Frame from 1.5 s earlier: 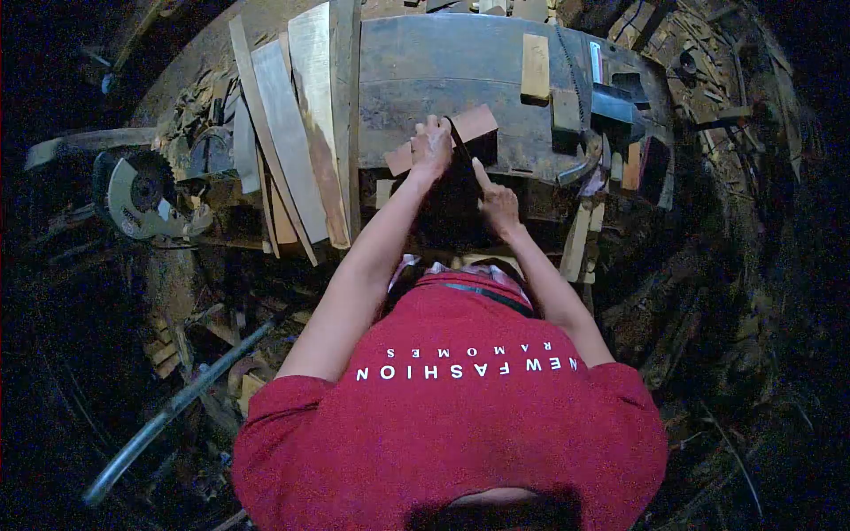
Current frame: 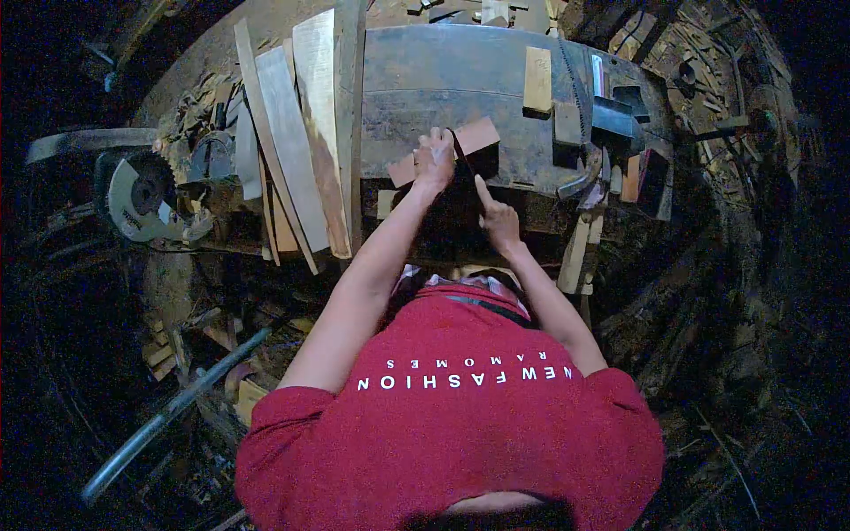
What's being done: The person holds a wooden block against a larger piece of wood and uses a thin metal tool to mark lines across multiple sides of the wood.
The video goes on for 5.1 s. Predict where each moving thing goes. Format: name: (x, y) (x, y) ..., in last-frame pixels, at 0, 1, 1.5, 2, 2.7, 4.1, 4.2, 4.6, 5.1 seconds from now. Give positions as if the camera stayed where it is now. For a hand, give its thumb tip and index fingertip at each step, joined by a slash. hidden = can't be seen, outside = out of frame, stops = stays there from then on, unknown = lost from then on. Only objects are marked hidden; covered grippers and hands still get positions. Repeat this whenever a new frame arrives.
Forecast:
hand saw with wooden handle: (471, 167) (463, 148) (461, 142) (459, 136) (468, 154) (463, 147) (459, 138) (464, 150) (469, 165)
right hand: (480, 208)/(481, 176) (472, 191)/(472, 154) (468, 183)/(469, 148) (466, 173)/(467, 154) (480, 201)/(475, 162) (473, 187)/(468, 149) (467, 175)/(463, 138) (480, 197)/(474, 161) (483, 212)/(477, 171)

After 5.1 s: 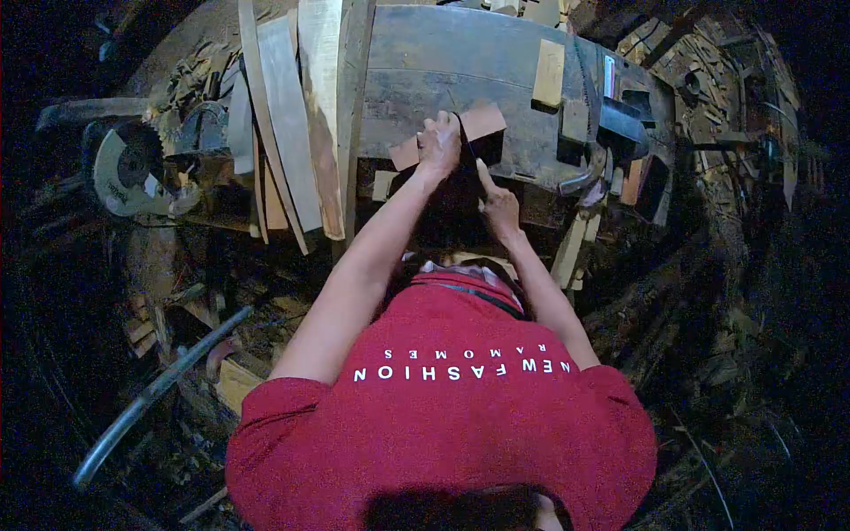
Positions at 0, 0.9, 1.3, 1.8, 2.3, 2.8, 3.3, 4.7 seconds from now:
hand saw with wooden handle: (474, 153) (471, 137) (467, 128) (469, 130) (470, 136) (474, 145) (479, 154) (465, 124)
right hand: (483, 201)/(482, 159) (477, 183)/(478, 146) (469, 165)/(474, 130) (472, 171)/(474, 136) (480, 181)/(479, 144) (479, 189)/(481, 152) (488, 202)/(487, 163) (473, 167)/(472, 131)

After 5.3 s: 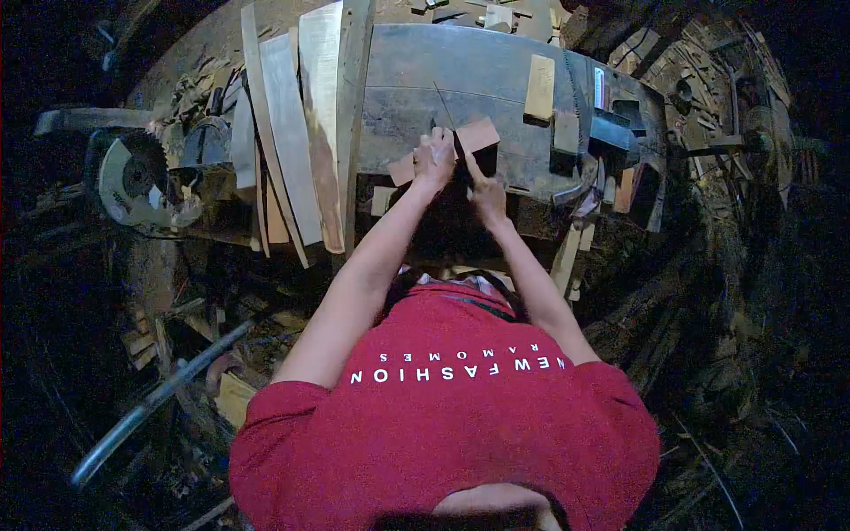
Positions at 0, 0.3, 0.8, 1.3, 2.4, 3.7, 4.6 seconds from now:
hand saw with wooden handle: (464, 145) (466, 152) (470, 165) (472, 168) (465, 149) (459, 136) (471, 163)
right hand: (471, 187)/(471, 152) (475, 196)/(475, 159) (479, 210)/(477, 173) (480, 213)/(480, 175) (474, 193)/(474, 160) (466, 173)/(465, 139) (479, 209)/(477, 171)

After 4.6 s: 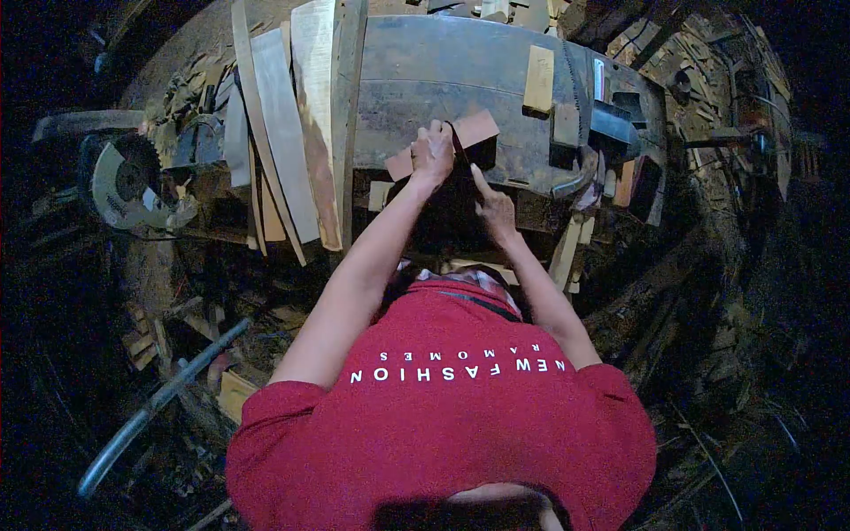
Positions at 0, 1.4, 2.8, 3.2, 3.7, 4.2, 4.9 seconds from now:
hand saw with wooden handle: (469, 157) (457, 126) (478, 171) (462, 134) (459, 129) (458, 125) (463, 138)
right hand: (478, 203)/(476, 166) (463, 165)/(461, 129) (486, 216)/(486, 178) (471, 172)/(468, 137) (466, 168)/(464, 139) (468, 167)/(470, 134) (471, 182)/(469, 146)

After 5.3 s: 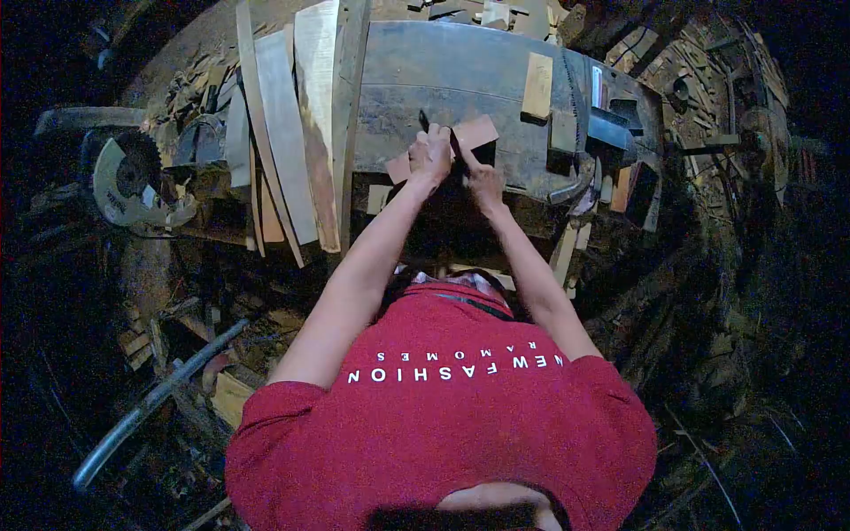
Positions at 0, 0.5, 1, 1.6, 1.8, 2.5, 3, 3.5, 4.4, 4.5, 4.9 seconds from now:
hand saw with wooden handle: (458, 135) (461, 142) (465, 153) (461, 141) (458, 136) (470, 163) (463, 147) (459, 133) (462, 144) (458, 132) (470, 162)
right hand: (462, 176)/(463, 140) (468, 187)/(467, 153) (474, 198)/(474, 161) (467, 184)/(468, 149) (467, 176)/(464, 142) (479, 209)/(477, 172) (473, 192)/(473, 157) (467, 170)/(462, 137) (471, 187)/(470, 151) (463, 169)/(462, 134) (482, 212)/(478, 173)

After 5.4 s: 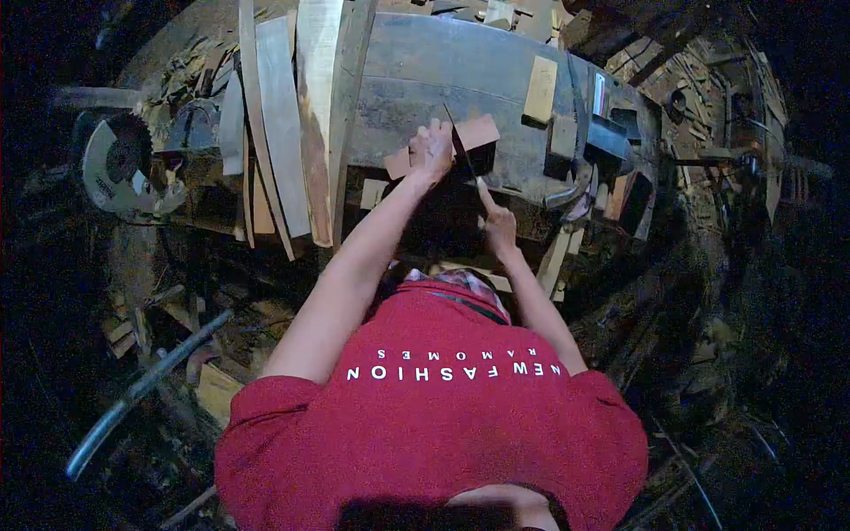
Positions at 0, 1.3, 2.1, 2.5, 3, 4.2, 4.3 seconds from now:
hand saw with wooden handle: (474, 170) (459, 134) (470, 160) (459, 130) (457, 126) (460, 134) (471, 162)
right hand: (481, 214)/(482, 178) (466, 175)/(466, 142) (474, 205)/(476, 169) (462, 171)/(465, 134) (463, 168)/(463, 133) (470, 175)/(468, 141) (478, 209)/(479, 173)

